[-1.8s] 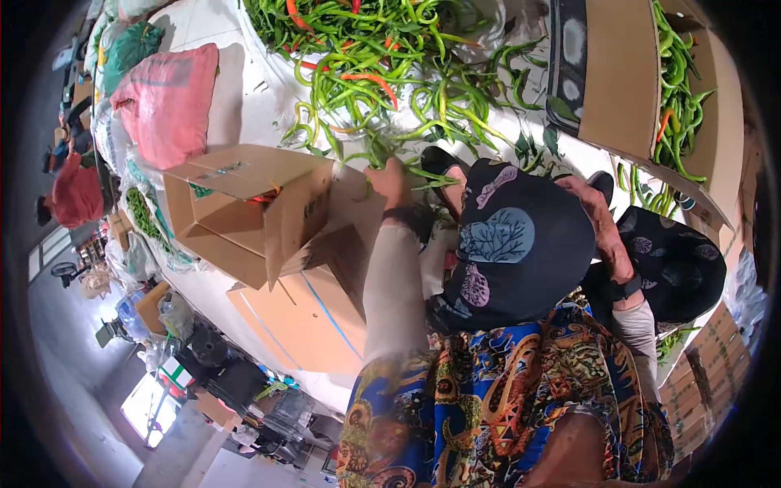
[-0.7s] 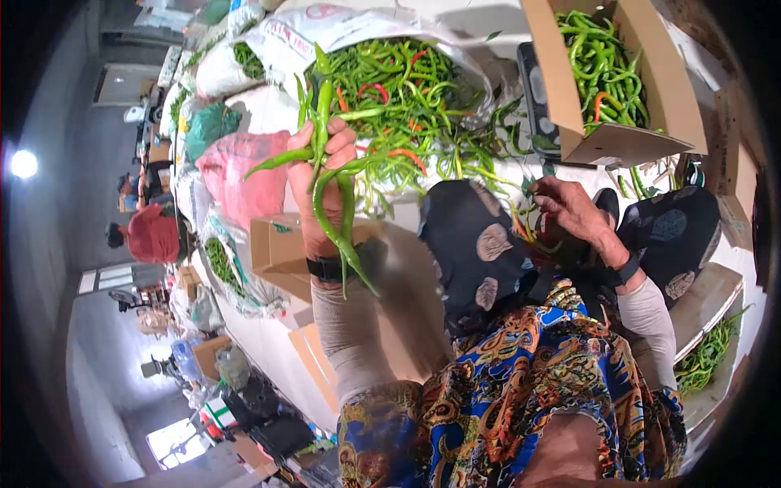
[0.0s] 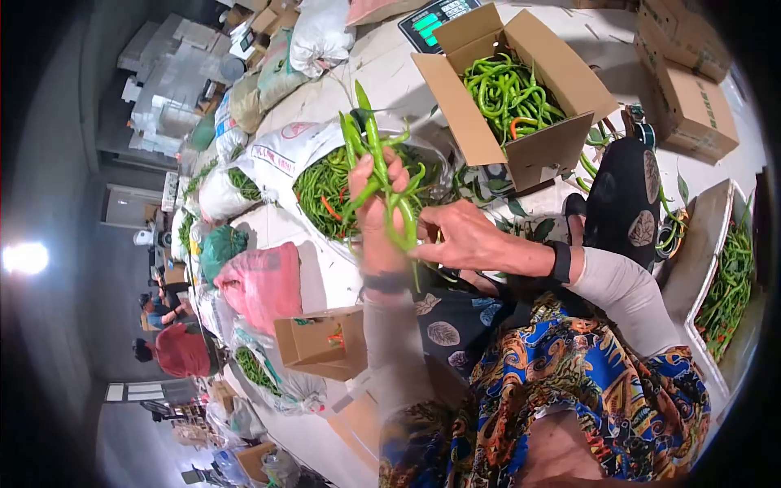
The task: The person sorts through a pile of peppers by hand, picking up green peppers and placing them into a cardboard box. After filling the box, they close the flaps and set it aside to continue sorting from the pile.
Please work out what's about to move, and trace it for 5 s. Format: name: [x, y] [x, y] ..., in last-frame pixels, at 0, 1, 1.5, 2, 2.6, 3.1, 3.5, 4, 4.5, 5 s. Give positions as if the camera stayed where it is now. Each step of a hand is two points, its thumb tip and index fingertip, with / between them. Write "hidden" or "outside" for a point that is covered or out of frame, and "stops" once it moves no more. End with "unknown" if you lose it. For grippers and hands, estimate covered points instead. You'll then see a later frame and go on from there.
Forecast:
bunch of green peppers: [378, 168] [374, 196] [425, 194] [446, 196] [416, 209] [456, 215] [426, 215] [386, 225] [408, 226] [407, 224]
long green pepper: [400, 213] [511, 72] hidden hidden hidden hidden hidden hidden hidden hidden
long green pepper: hidden hidden [443, 154] [479, 159] [521, 138] hidden hidden hidden hidden hidden
long green pepper: hidden hidden hidden hidden [381, 169] [445, 150] [500, 119] hidden hidden hidden
hooked green pepper: hidden hidden hidden hidden hidden hidden hidden [399, 186] [438, 177] [454, 184]
left hand: [362, 158]/[378, 148] [365, 190]/[373, 176] [430, 201]/[426, 176] [457, 206]/[451, 183] [415, 191]/[421, 183] [472, 208]/[464, 199] [434, 202]/[425, 172] [373, 201]/[393, 162] [401, 182]/[427, 170] [411, 190]/[415, 169]
right hand: [417, 253]/[432, 233] [523, 100]/[516, 91] [469, 166]/[467, 170] [478, 206]/[474, 196] [512, 122]/[515, 128] [449, 162]/[457, 162] [495, 88]/[497, 101] [447, 178]/[439, 158] [460, 187]/[468, 188] [471, 200]/[478, 210]

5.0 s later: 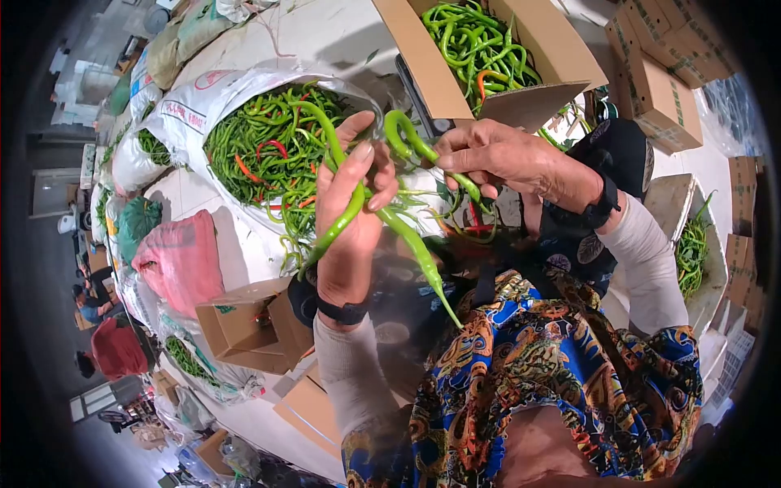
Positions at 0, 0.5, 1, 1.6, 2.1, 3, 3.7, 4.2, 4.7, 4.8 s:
bunch of green peppers: [354, 195] [367, 197] [365, 198] [391, 201] [391, 198] [398, 199] [419, 175] [483, 69] hidden hidden
hooked green pepper: [417, 142] [430, 143] [458, 136] [462, 209] [421, 167] hidden hidden hidden hidden hidden
left hand: [362, 148]/[366, 119] [381, 154]/[391, 123] [357, 142]/[371, 124] [396, 137]/[402, 133] [352, 131]/[374, 121] [334, 130]/[351, 127] [388, 142]/[398, 143] [373, 140]/[383, 127] [311, 200]/[317, 190] [369, 209]/[375, 201]
right hand: [441, 164]/[447, 177] [450, 175]/[459, 183] [475, 163]/[487, 173] [420, 220]/[400, 176] [430, 203]/[431, 197] [397, 221]/[388, 206] [451, 206]/[441, 187] [494, 110]/[478, 104] [460, 218]/[451, 203] [456, 246]/[445, 231]

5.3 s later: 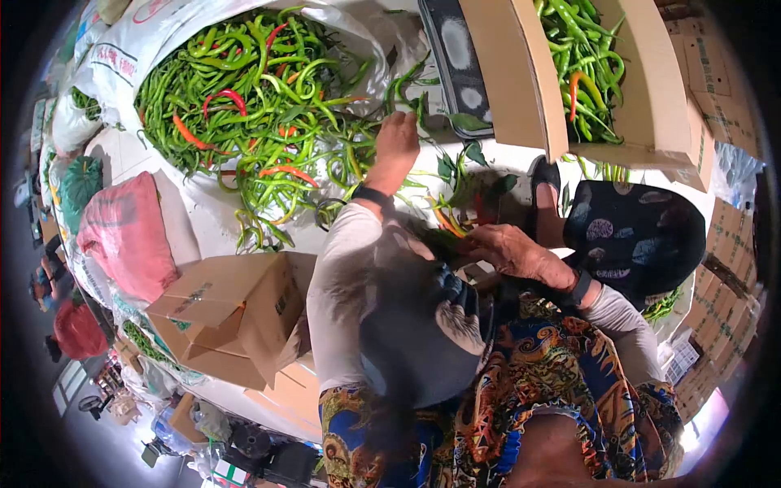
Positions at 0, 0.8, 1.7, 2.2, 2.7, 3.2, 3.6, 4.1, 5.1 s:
handful of green peppers: hidden [488, 186] [489, 166] [466, 197] [478, 193] [469, 179] [469, 168] [473, 193] [465, 195]
curved green pepper: hidden hidden hidden hidden hidden [353, 132] [435, 199] [475, 225] hidden
left hand: [411, 128]/[415, 120] [466, 154]/[462, 147] [423, 146]/[427, 142] [431, 166]/[440, 157] [451, 205]/[453, 191] [323, 148]/[320, 152] [390, 178]/[389, 184] [391, 134]/[377, 138] [368, 169]/[368, 160]
right hand: [480, 253]/[470, 238] [499, 182]/[490, 183] [482, 184]/[474, 169] [458, 212]/[452, 207] [470, 190]/[465, 194] [461, 185]/[458, 193] [457, 189]/[453, 180] [457, 202]/[464, 201] [453, 209]/[451, 203]

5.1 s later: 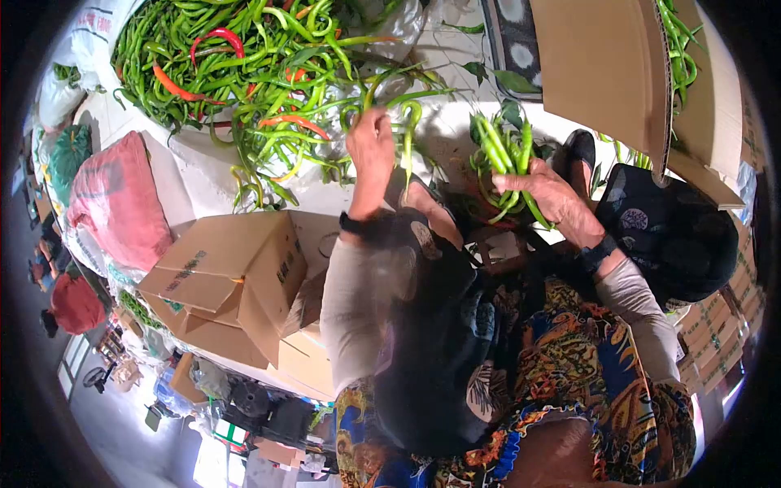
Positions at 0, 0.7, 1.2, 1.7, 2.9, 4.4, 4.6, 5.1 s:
handful of green peppers: [510, 165] [520, 166] [518, 166] [509, 163] [510, 159] [573, 209] [602, 232] [594, 233]
small bunch of green peppers: hidden hidden hidden hidden [327, 153] [456, 51] hidden hidden
left hand: [393, 121]/[392, 110] [400, 144]/[411, 137] [421, 165]/[408, 153] [484, 188]/[479, 176] [327, 152]/[330, 153] [468, 333]/[463, 7] unknown
right hand: [496, 180]/[491, 171] [503, 168]/[495, 170] [501, 171]/[499, 171] [489, 174]/[486, 171] [495, 174]/[492, 176] [559, 233]/[542, 222] [590, 261]/[570, 241] [584, 267]/[565, 256]

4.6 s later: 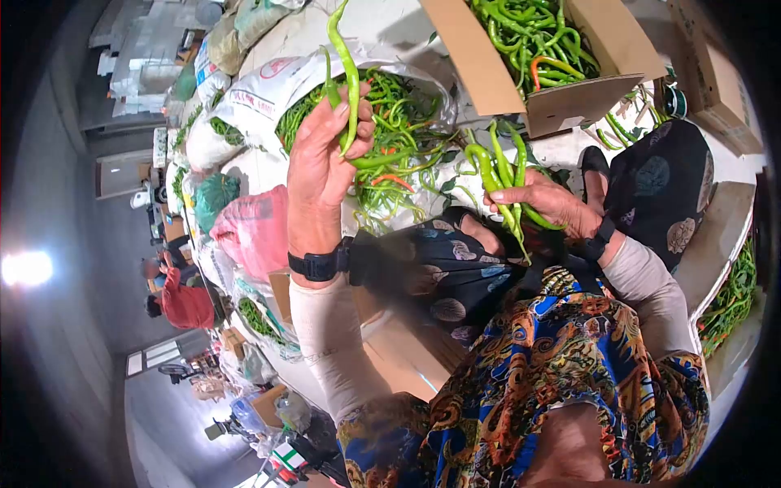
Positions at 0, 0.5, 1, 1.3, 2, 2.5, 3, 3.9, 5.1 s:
handful of green peppers: [508, 181] [499, 188] [491, 202] [493, 191] [499, 182] [504, 183] [505, 187] [510, 174] [486, 171]
small bunch of green peppers: [349, 104] [437, 43] [455, 52] hidden hidden hidden hidden hidden hidden
curled green pepper: hidden hidden hidden [475, 182] [414, 122] [593, 47] hidden hidden hidden
long green pepper: hidden hidden hidden hidden hidden hidden [492, 189] [417, 153] [497, 174]
left hand: [342, 111]/[360, 88] [431, 35]/[452, 24] outside [418, 69]/[410, 71] [419, 116]/[424, 107] [467, 87]/[460, 83] [481, 153]/[479, 163] [375, 113]/[379, 104] [485, 150]/[491, 157]
right hand: [496, 197]/[488, 193] [501, 207]/[493, 207] [495, 222]/[483, 217] [502, 211]/[489, 206] [498, 193]/[482, 189] [506, 198]/[487, 192] [512, 189]/[482, 178] [501, 182]/[489, 173] [515, 165]/[495, 179]

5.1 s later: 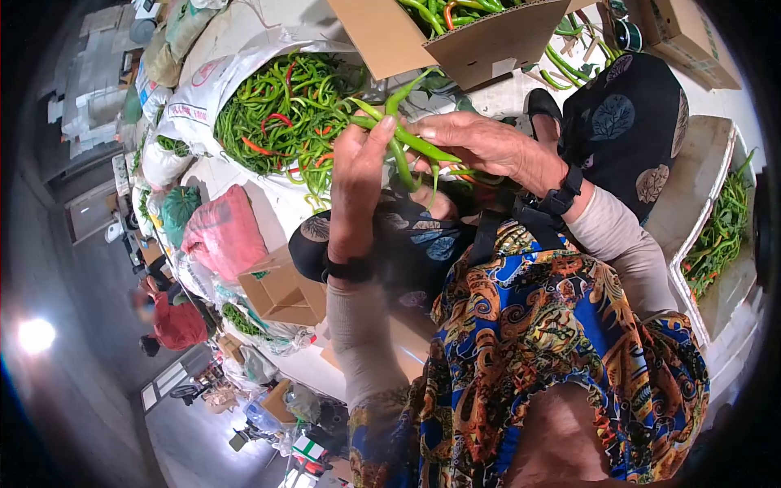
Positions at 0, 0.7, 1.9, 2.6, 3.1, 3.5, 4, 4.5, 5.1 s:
handful of green peppers: [409, 137] [427, 141] [255, 30] outside hidden hidden hidden hidden hidden
long green pepper: [409, 140] [288, 145] hidden hidden hidden hidden hidden hidden hidden
left hand: [387, 118]/[400, 122] [220, 72]/[238, 43] [263, 4]/[254, 7] [274, 13]/[270, 3] [331, 208]/[332, 205] [296, 152]/[294, 145] [347, 130]/[334, 115] [330, 164]/[324, 144] [332, 155]/[318, 136]
right hand: [426, 127]/[410, 146] [423, 150]/[415, 154] [426, 124]/[401, 106] [424, 154]/[416, 149] [423, 163]/[422, 162] [430, 162]/[432, 161] [434, 157]/[435, 157] stops

